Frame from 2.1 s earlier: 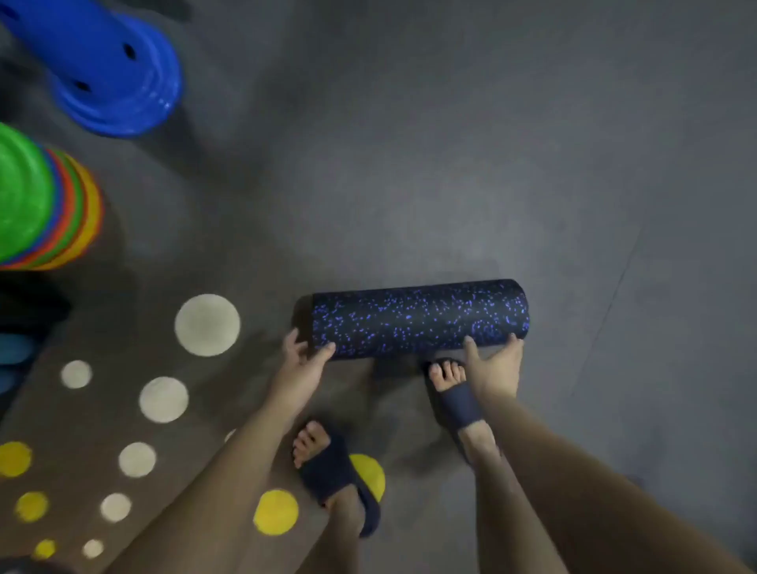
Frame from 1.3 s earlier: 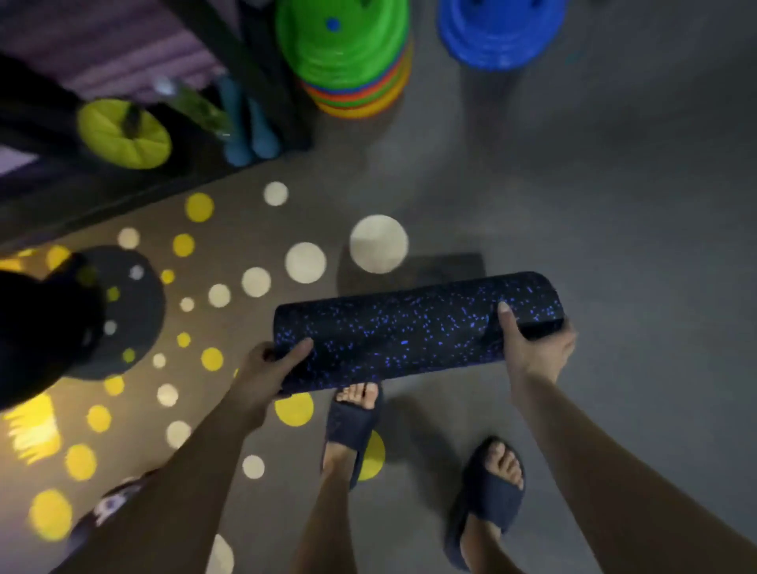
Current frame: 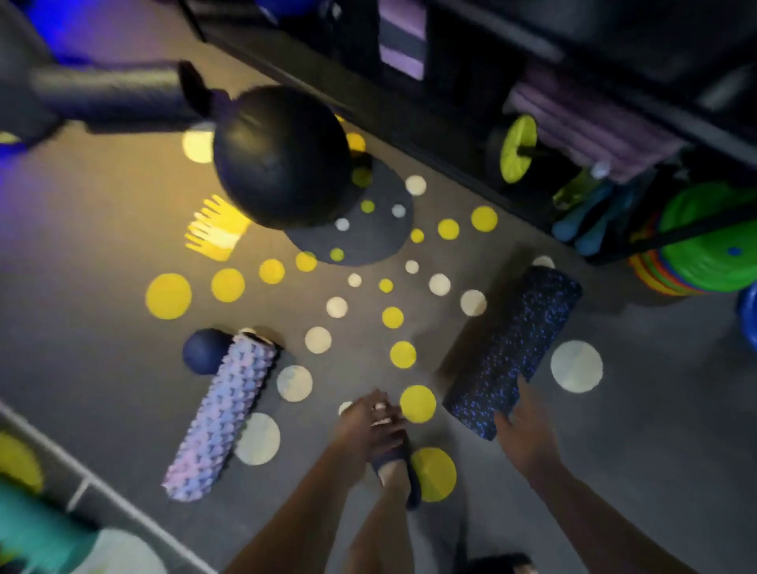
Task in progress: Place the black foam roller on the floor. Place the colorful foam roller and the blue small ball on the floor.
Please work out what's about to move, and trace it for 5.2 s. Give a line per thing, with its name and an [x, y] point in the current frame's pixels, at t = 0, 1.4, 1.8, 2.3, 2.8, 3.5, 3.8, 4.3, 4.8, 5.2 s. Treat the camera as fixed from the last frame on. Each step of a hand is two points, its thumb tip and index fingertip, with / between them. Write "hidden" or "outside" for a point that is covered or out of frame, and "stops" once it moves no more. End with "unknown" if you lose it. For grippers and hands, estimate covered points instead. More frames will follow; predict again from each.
black foam roller with blue speckles: [118, 91] [118, 91] [118, 91] [122, 83] [59, 58] [77, 162] [157, 255] [299, 261] [475, 278] [475, 278]
left hand: [383, 395]/[394, 404] [1, 90]/[36, 114] outside [46, 69]/[41, 80] outside [43, 31]/[58, 27] [149, 131]/[194, 109] [317, 138]/[345, 131] [235, 201]/[269, 205] [195, 310]/[228, 317]
right hand: [496, 414]/[517, 382] [103, 72]/[127, 73] [54, 36]/[91, 35] [149, 66]/[191, 82] outside/[124, 24] [37, 240]/[71, 288] [103, 367]/[111, 382] [260, 364]/[260, 375] [203, 296]/[205, 312] [148, 362]/[147, 384]

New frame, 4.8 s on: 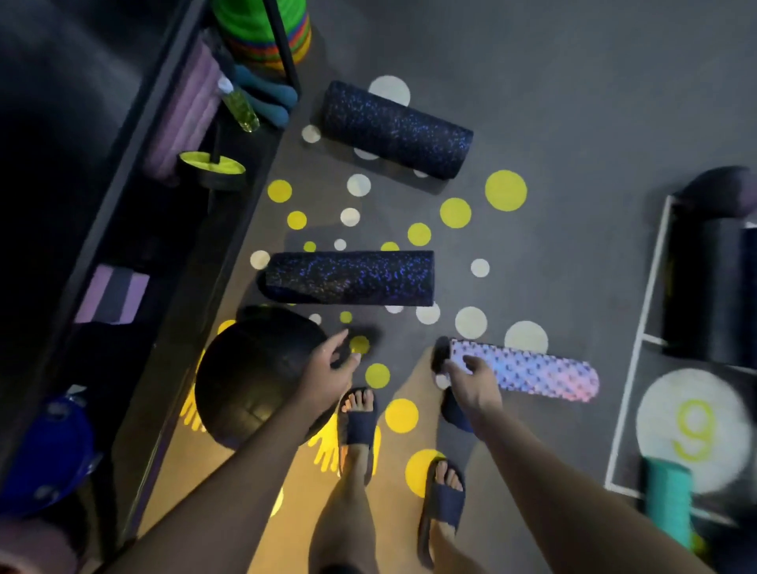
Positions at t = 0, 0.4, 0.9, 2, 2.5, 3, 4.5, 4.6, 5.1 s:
pink and lilac knobbly foam roller: [523, 370] [523, 370] [535, 373] [396, 231] stops
small dark blue ball: [458, 411] [458, 411] [462, 404] [388, 349] stops
smooth green foam roller: [668, 499] [668, 499] [668, 499] [668, 499] [668, 499] [668, 499] [702, 546] [745, 560] [632, 415]
light blue textured foam roller: outside outside outside outside outside outside outside outside [691, 502]
left hand: [355, 361]/[346, 336] [453, 389]/[448, 363] [470, 384]/[490, 345] [340, 356]/[336, 335] [469, 389]/[465, 364] [730, 491]/outside outside outside [749, 461]/[687, 424]
right hand: [448, 362]/[457, 364] [510, 419]/[526, 418] [450, 415]/[487, 396] [381, 372]/[397, 331] [519, 433]/[528, 400] [719, 534]/[732, 537] outside outside outside

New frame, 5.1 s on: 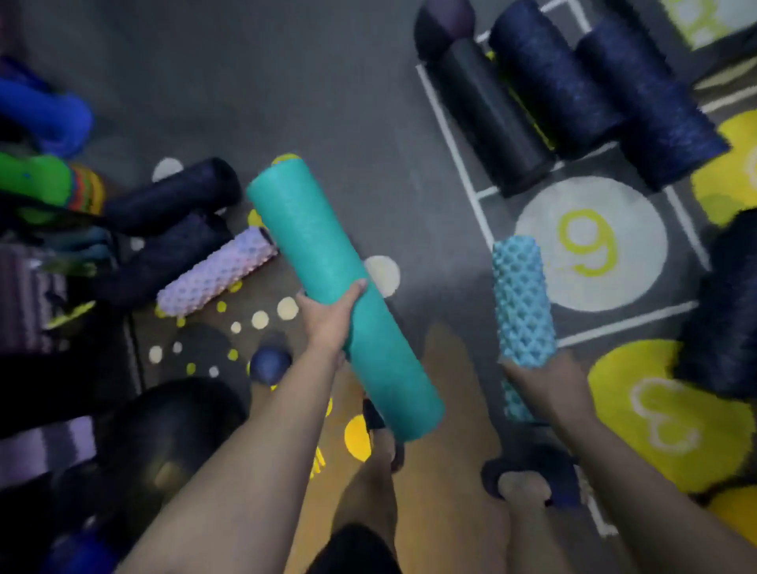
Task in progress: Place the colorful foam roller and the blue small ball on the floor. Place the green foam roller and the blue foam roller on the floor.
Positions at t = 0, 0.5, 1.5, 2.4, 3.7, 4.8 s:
smooth green foam roller: [345, 298] [214, 379] [224, 335] stops
light blue textured foam roller: [524, 322] [285, 321] [321, 319] stops
black foam roller with blue speckles: [724, 308] [724, 308] [724, 308] [724, 308] [701, 291] [342, 334]
left hand: [366, 282]/[322, 287] [63, 393]/[96, 404] [201, 331]/[210, 324] [715, 273]/[684, 267] outside/[708, 311] [326, 331]/[346, 332]
right hand: [497, 366]/[527, 371] [194, 370]/[228, 335] [273, 300]/[280, 274] [748, 354]/outside [740, 337]/[754, 329] [380, 349]/[381, 318]

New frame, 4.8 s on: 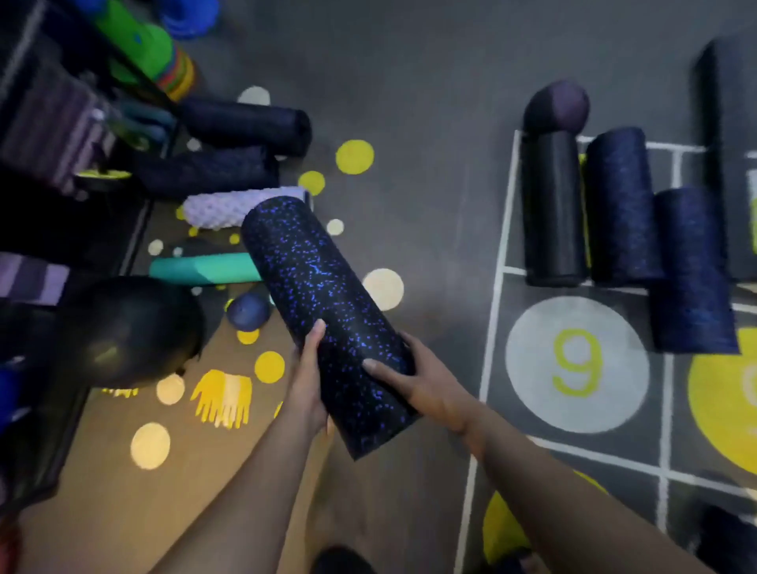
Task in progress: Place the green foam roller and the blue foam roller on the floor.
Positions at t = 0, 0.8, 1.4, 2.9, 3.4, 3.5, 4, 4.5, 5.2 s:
black foam roller with blue speckles: [331, 323] [215, 232] stops
smooth plain black foam roller: [554, 208] [554, 208] [554, 208] [189, 160] [236, 176] stops
purple and black medicine ball: [557, 109] [557, 109] [557, 109] [557, 109] [557, 109] [557, 109] [566, 112] [533, 139] [317, 249]
left hand: [327, 323]/[340, 330] [248, 234]/[253, 241] [578, 165]/[569, 191] [223, 86]/[206, 132] [470, 124]/[467, 132] [518, 95]/[509, 116] [550, 87]/[542, 118] [509, 127]/[516, 146] [346, 269]/[339, 248]
right hand: [364, 367]/[379, 340] [311, 217]/[325, 210] [616, 227]/[632, 234] [306, 86]/[310, 81] [560, 111]/[577, 109] [591, 103]/[608, 102] [575, 76]/[574, 99] [523, 96]/[531, 121] [360, 248]/[363, 253]

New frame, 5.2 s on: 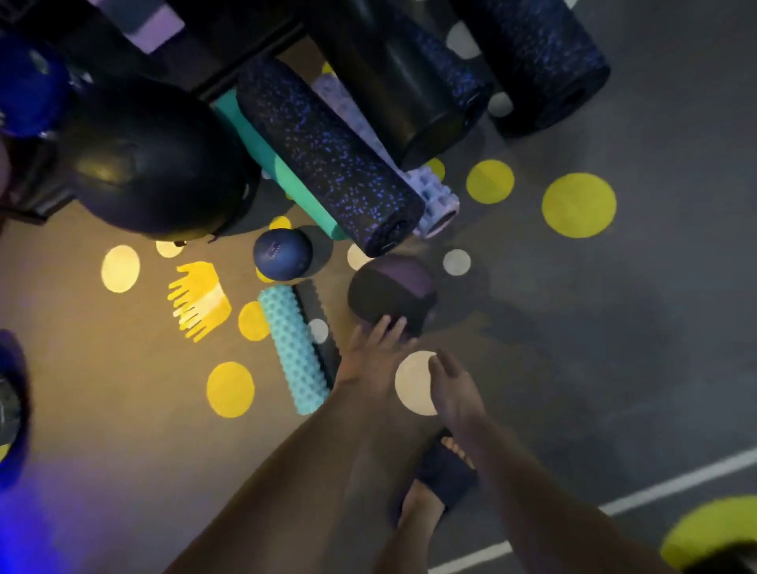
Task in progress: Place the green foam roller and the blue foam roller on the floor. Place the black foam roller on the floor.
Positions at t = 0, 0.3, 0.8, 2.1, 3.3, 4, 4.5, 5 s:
purple and black medicine ball: [392, 295] [451, 267] [444, 281] hidden [177, 340] stops
black foam roller with blue speckles: outside outside outside outside [396, 122] [344, 134] stops
left hand: [391, 366]/[414, 327] [448, 326]/[478, 293] [478, 319]/[474, 280] outside [469, 104]/[405, 150] [384, 220]/[385, 211] outside outside
right hand: [433, 364]/[434, 361] [538, 421]/[542, 409] [643, 445]/[641, 439] outside [585, 108]/[555, 177] [570, 264]/[564, 224] outside outside

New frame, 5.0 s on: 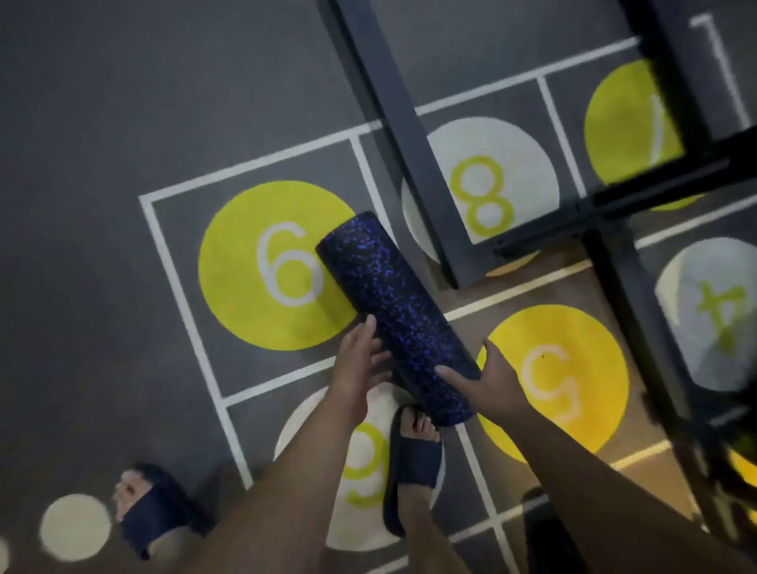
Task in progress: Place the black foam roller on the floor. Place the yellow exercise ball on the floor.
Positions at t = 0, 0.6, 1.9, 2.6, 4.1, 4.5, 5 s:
black foam roller with blue speckles: [400, 317] [309, 332] outside outside hidden hidden hidden
left hand: [373, 318]/[382, 325] [293, 374]/[269, 366] outside outside outside outside outside
right hand: [435, 371]/[484, 344] [296, 428]/[330, 389] outside outside outside outside outside

